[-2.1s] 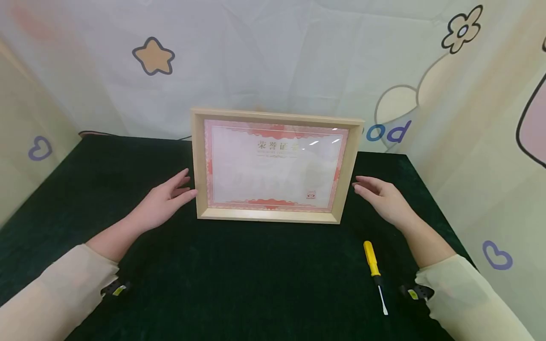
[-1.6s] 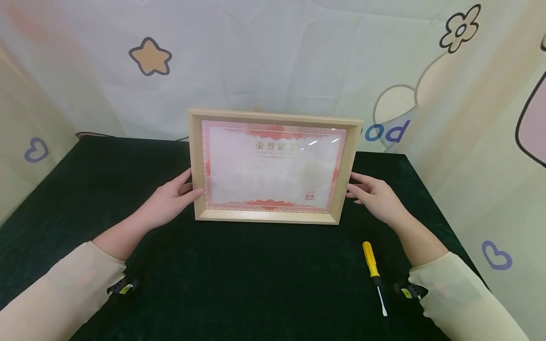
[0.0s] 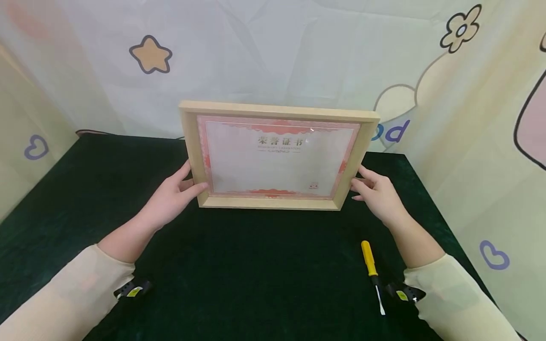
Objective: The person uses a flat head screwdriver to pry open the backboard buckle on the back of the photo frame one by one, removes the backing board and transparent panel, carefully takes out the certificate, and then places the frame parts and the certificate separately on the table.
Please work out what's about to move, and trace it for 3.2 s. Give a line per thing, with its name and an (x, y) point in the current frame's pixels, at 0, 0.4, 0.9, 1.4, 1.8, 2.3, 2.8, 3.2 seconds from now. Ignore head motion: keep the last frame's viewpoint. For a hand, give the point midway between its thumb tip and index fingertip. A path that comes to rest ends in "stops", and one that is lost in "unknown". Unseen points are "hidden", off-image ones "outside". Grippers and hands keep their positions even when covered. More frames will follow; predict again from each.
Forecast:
wooden photo frame: (275, 158) (272, 156) (273, 156) (273, 155) (273, 158) (273, 162) (273, 168) (274, 171)
left hand: (212, 168) (207, 166) (200, 164) (195, 157) (191, 157) (190, 154) (197, 161) (196, 165)
right hand: (349, 168) (351, 174) (353, 173) (352, 170) (353, 167) (355, 163) stops

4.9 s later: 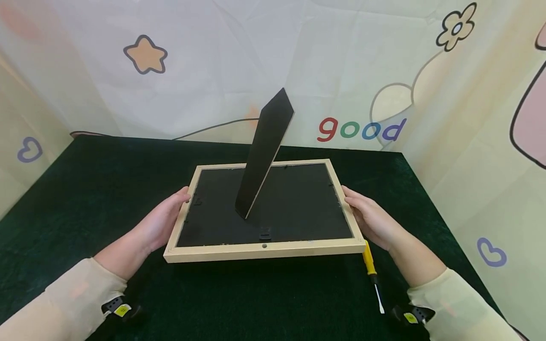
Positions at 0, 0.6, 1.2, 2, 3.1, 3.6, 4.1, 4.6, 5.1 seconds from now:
wooden photo frame: (265, 207) (265, 219) (264, 224) stops
yellow-handled flat head screwdriver: (371, 272) (371, 272) (371, 272) (371, 272) (371, 272) (371, 272) (371, 272) (370, 272) (357, 232)
left hand: (196, 188) (203, 196) (206, 197) (208, 227) (207, 234) stops
right hand: (341, 189) (335, 206) (333, 210) (324, 178) (320, 188) (319, 192) (346, 217) (358, 242) (350, 205)

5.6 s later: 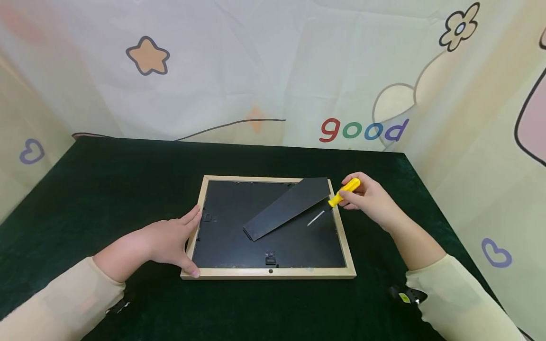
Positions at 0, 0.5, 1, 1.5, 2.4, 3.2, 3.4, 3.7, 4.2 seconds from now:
yellow-handled flat head screwdriver: (334, 201) (290, 221) (276, 231) (263, 227) (235, 235) (223, 235) (221, 232) (211, 227) hidden
right hand: (338, 188) (298, 216) (286, 228) (264, 228) (237, 233) (227, 234) (224, 233) (219, 231) (177, 214)

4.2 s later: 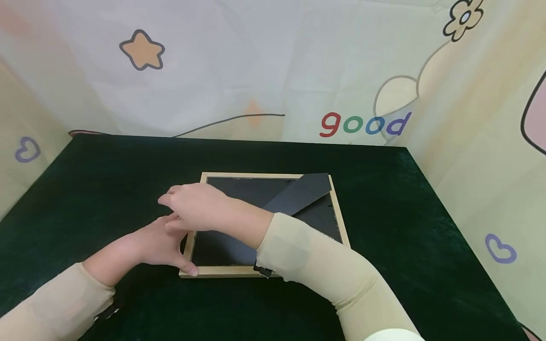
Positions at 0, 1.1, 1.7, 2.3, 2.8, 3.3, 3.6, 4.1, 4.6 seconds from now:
yellow-handled flat head screwdriver: hidden (195, 222) (224, 221) (240, 202) (231, 205) stops
right hand: (174, 213) (162, 205) (230, 220) (242, 202) (232, 206) stops

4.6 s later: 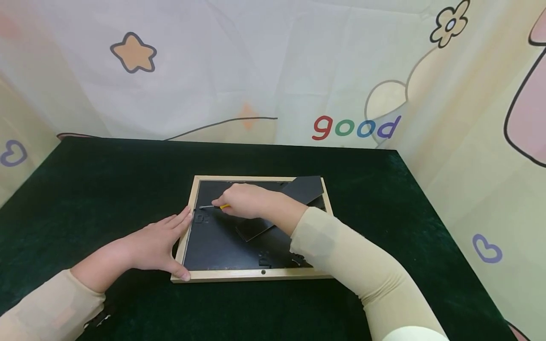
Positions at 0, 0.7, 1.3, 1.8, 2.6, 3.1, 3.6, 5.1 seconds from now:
yellow-handled flat head screwdriver: (224, 206) (222, 205) (222, 201) (204, 200) hidden hidden hidden (252, 199)
right hand: (225, 207) (223, 206) (222, 205) (195, 190) (156, 178) (151, 174) (146, 175) (258, 196)

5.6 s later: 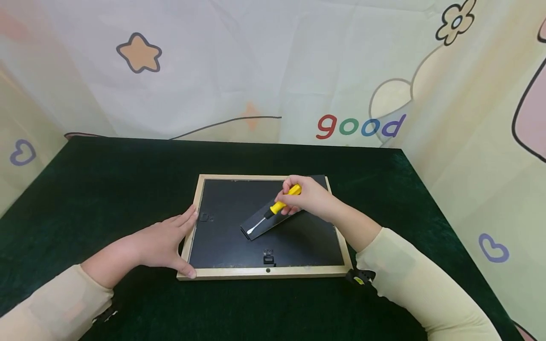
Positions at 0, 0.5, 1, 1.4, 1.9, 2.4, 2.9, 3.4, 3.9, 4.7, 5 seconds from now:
yellow-handled flat head screwdriver: (276, 209) (286, 223) (288, 224) (281, 229) (279, 235) (276, 243) (274, 247) (277, 247) (280, 247) (316, 191) (304, 184)
right hand: (282, 196) (284, 204) (287, 204) (279, 209) (272, 219) (247, 218) (244, 237) unknown

